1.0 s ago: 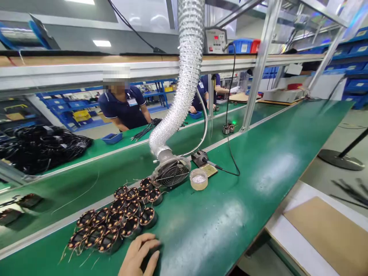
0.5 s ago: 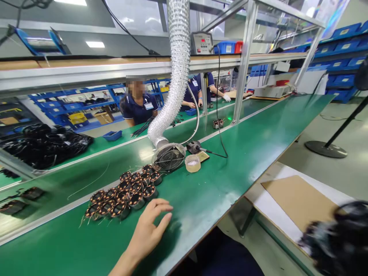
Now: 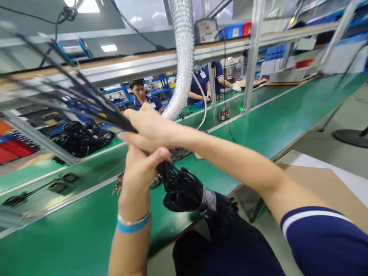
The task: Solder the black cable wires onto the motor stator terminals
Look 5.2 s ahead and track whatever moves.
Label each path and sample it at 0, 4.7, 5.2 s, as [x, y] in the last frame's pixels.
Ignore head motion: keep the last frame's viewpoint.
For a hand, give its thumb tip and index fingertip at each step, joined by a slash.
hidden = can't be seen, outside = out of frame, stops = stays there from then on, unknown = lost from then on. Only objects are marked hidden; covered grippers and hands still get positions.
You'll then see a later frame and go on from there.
bundle of black cables: [181, 188] hidden [156, 201]

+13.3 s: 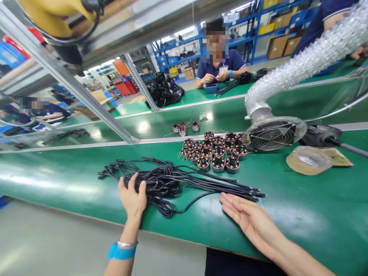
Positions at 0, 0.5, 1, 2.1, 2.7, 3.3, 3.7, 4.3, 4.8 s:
bundle of black cables: [161, 184] [169, 180] stops
soldering iron: [342, 145] [342, 145] [351, 145] [354, 223] [325, 214] [337, 212] [338, 208] [308, 194] [328, 208]
solder wire: hidden hidden hidden [212, 137] [209, 153] [219, 159] [206, 129] [222, 145] [239, 162]
copper-wound motor stator: [217, 164] [217, 164] [217, 164] [217, 164] [217, 164] [217, 164] [225, 166] [286, 191] [294, 202]
copper-wound motor stator: [232, 165] [232, 165] [232, 165] [232, 165] [232, 165] [232, 165] [239, 165] [267, 165] [267, 165]
left hand: [142, 180]/[136, 174] [175, 126]/[174, 124] [141, 121]/[150, 127] [231, 176]/[226, 181] [224, 177]/[222, 186] [240, 183]/[242, 186] [232, 169]/[230, 167] [255, 167]/[258, 173] [277, 199]/[263, 200]

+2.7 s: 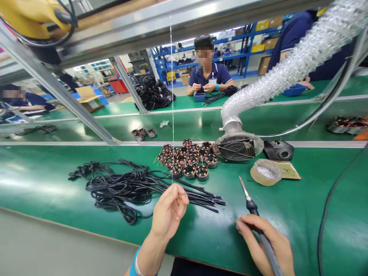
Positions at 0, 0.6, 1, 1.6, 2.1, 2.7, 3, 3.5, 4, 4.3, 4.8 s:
soldering iron: [257, 222] [259, 221] [267, 217] [253, 204] [265, 217] [260, 218] [261, 217] [260, 220] [264, 221] [264, 219] [272, 217]
solder wire: [173, 163] [188, 168] [182, 137] [194, 154] [206, 171] [202, 174] [200, 172] [199, 178] [135, 166] [179, 178] [184, 178]
copper-wound motor stator: [189, 171] [189, 171] [196, 173] [241, 200] [245, 211] [242, 210] [242, 210] [243, 213] [245, 215] [245, 215] [246, 211]
copper-wound motor stator: [202, 172] [202, 172] [210, 173] [231, 175] stops
single black cable: hidden hidden hidden hidden hidden [178, 200] [175, 202] [172, 203] [167, 202] [190, 216] [200, 212]
left hand: [181, 186]/[182, 194] [202, 192]/[206, 194] [201, 177]/[201, 175] [217, 177]/[221, 182] [231, 207]/[221, 209] [235, 208]/[224, 216] [242, 226]/[230, 214] [235, 218]/[234, 220] [173, 203]/[171, 199] [189, 213]/[186, 218] [197, 211]/[190, 217]
right hand: [242, 223]/[243, 219] [240, 216]/[239, 218] [248, 212]/[249, 212] [239, 207]/[241, 195] [249, 223]/[247, 204] [242, 220]/[243, 205] [240, 215]/[244, 202] [241, 222]/[245, 204] [245, 221]/[248, 203] [245, 220]/[249, 204] [247, 219]/[253, 204]

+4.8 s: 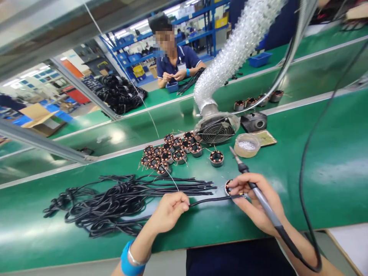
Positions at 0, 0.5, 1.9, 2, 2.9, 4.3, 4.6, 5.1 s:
soldering iron: [254, 188] [250, 197] [228, 195] [237, 181] [239, 184] [234, 182] [235, 179] [265, 191]
solder wire: [171, 176] [180, 161] [186, 165] [181, 168] [184, 164] stops
copper-wound motor stator: [233, 189] [234, 188] [228, 189] [227, 189] [227, 187] [228, 187] [227, 184] [226, 182]
single black cable: [193, 204] [219, 193] [217, 184] [217, 184] [218, 182] [210, 187] stops
left hand: [190, 203]/[186, 211] [216, 190]/[222, 193] [218, 189]/[221, 196] [219, 186]/[217, 193] [223, 181]/[217, 189] [216, 179]/[212, 184] stops
right hand: [236, 195]/[238, 181] [233, 197]/[231, 193] [221, 189]/[208, 190] [224, 179]/[215, 177] [225, 180]/[219, 178] [226, 176]/[217, 177] [226, 175]/[217, 172] [248, 186]/[241, 180]

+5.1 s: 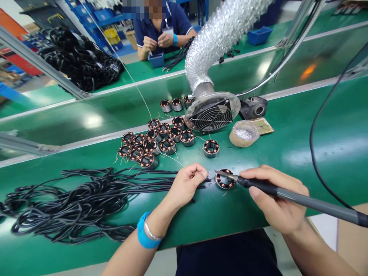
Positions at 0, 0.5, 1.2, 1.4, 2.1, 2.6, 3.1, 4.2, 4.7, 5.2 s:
soldering iron: [273, 191] [268, 190] [264, 203] [260, 208] [268, 205] [262, 207] [267, 206] [231, 183] [238, 184] [240, 184]
left hand: [208, 172]/[206, 177] [208, 173]/[206, 178] [208, 172]/[207, 178] [209, 172]/[207, 178] [208, 173]/[207, 179] [208, 173]/[207, 178] [209, 173]/[207, 179] [210, 174]/[206, 184] [210, 175]/[205, 183] [209, 177]/[206, 186]
right hand: [252, 184]/[244, 178] [246, 183]/[237, 177] [241, 193]/[230, 184] [241, 197]/[228, 189] [243, 193]/[235, 185] [240, 195]/[230, 188] [244, 194]/[235, 187] [215, 175]/[208, 175] [222, 179]/[217, 174] [223, 179]/[220, 171]

